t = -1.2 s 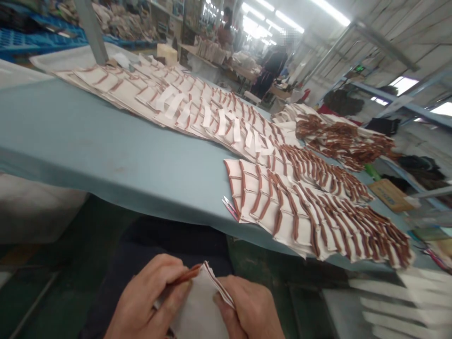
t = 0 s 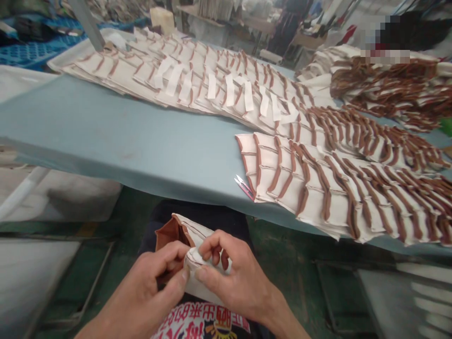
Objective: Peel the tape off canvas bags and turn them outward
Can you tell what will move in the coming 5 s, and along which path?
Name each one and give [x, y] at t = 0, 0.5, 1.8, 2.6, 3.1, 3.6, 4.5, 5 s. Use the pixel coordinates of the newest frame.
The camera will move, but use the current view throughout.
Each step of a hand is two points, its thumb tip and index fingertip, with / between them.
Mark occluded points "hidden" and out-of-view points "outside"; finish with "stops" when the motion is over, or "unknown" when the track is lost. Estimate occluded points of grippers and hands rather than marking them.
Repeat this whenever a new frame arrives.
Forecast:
cream canvas bag with brown lining: [192, 254] [190, 268] [188, 263] [183, 259] [176, 291] [170, 292] [184, 294] [188, 290]
left hand: [189, 264]/[194, 276] [193, 272]/[195, 299] [190, 247]/[191, 265] [184, 240]/[177, 265] [170, 261]/[171, 289] [166, 262]/[168, 282] [178, 258]/[174, 277] [172, 251]/[167, 270]
right hand: [197, 269]/[202, 261] [180, 276]/[201, 272] [198, 244]/[196, 253] [192, 245]/[188, 254] [167, 291]/[170, 247] [158, 284]/[181, 262] [187, 268]/[194, 272] [191, 258]/[193, 259]

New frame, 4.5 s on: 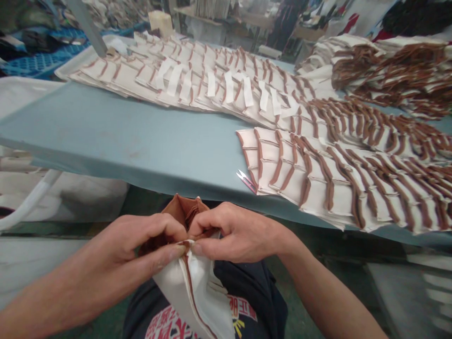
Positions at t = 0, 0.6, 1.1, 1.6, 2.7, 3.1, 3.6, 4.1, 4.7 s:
cream canvas bag with brown lining: [191, 275] [195, 273] [187, 271] [182, 274] [189, 277] [181, 278] [172, 285] [185, 290] [199, 287]
left hand: [184, 243]/[181, 261] [178, 239]/[174, 256] [160, 252]/[182, 250] [171, 247]/[172, 259] [191, 240]/[164, 264] [182, 257]/[168, 279] [181, 265]/[148, 278] [169, 273]/[154, 290] [173, 253]/[151, 272]
right hand: [193, 253]/[200, 256] [196, 244]/[198, 245] [182, 245]/[187, 249] [192, 253]/[195, 260] [186, 258]/[207, 251] [179, 256]/[201, 258] [155, 269]/[188, 252] [154, 301]/[188, 256] [165, 290]/[190, 248]

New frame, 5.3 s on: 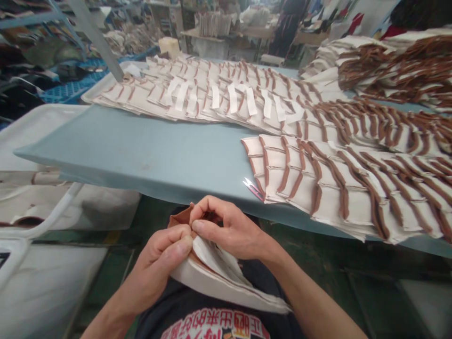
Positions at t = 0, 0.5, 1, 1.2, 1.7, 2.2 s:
cream canvas bag with brown lining: [208, 266] [186, 246] [192, 256] [196, 257] [211, 249] [219, 250]
left hand: [191, 235]/[180, 262] [192, 239]/[194, 267] [190, 241]/[194, 263] [191, 241]/[195, 265] [196, 246]/[200, 271] [208, 241]/[207, 264]
right hand: [192, 229]/[196, 226] [200, 248]/[205, 248] [207, 260]/[199, 254] [215, 261]/[201, 256] [223, 263]/[223, 263] [223, 254]/[229, 257]

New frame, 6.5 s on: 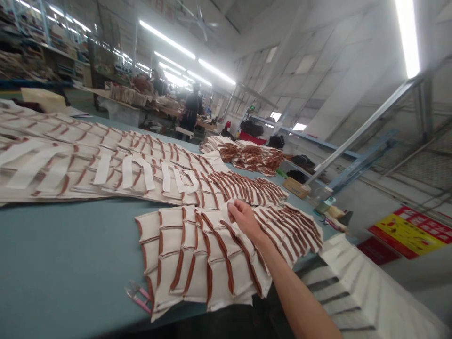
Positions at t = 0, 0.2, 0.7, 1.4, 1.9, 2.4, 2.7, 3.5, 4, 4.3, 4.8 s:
white tape strip: [229, 209] [205, 229] outside hidden outside outside hidden hidden hidden hidden hidden
right hand: [222, 204]/[224, 209] [208, 224]/[215, 235] outside unknown

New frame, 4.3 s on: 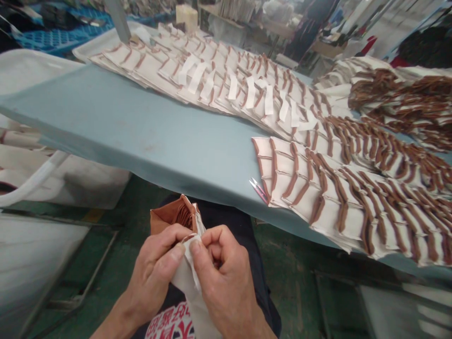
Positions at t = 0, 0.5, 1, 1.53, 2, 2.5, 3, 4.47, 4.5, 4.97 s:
cream canvas bag with brown lining: [186, 268] [192, 265] [197, 262] [201, 261] [203, 263] [210, 263] [206, 273] [209, 271] [209, 272] [211, 279]
white tape strip: [192, 261] [196, 260] [200, 260] [203, 260] [203, 263] [213, 264] [213, 276] [209, 296] [209, 297] [219, 305]
left hand: [187, 240]/[194, 258] [190, 238]/[195, 255] [193, 243]/[200, 254] [193, 241]/[198, 254] [191, 243]/[200, 257] [203, 237]/[213, 249] [202, 239]/[204, 257] [191, 254]/[222, 254] [192, 255]/[223, 254] [202, 245]/[182, 271]
right hand: [191, 241]/[200, 256] [195, 242]/[201, 253] [202, 240]/[207, 254] [204, 240]/[211, 255] [202, 243]/[212, 256] [216, 231]/[220, 249] [219, 231]/[224, 250] [221, 258]/[228, 255] [221, 258]/[228, 255] [236, 270]/[238, 271]

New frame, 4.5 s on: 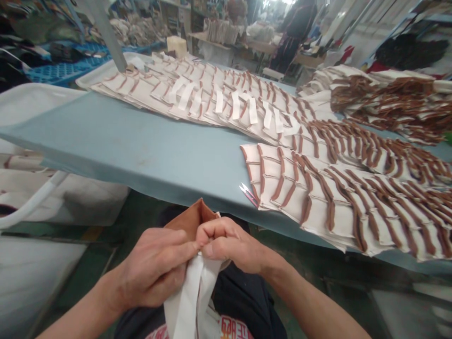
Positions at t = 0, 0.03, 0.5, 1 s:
cream canvas bag with brown lining: [191, 273] [191, 273] [192, 280] [189, 288]
white tape strip: [189, 297] [189, 297] [198, 304] [185, 314]
left hand: [178, 259]/[203, 256] [178, 260]/[204, 256] [185, 249]/[167, 275] [197, 251]/[174, 273]
right hand: [200, 258]/[209, 257] [200, 259]/[209, 257] [214, 269]/[216, 270] [210, 268]/[214, 274]

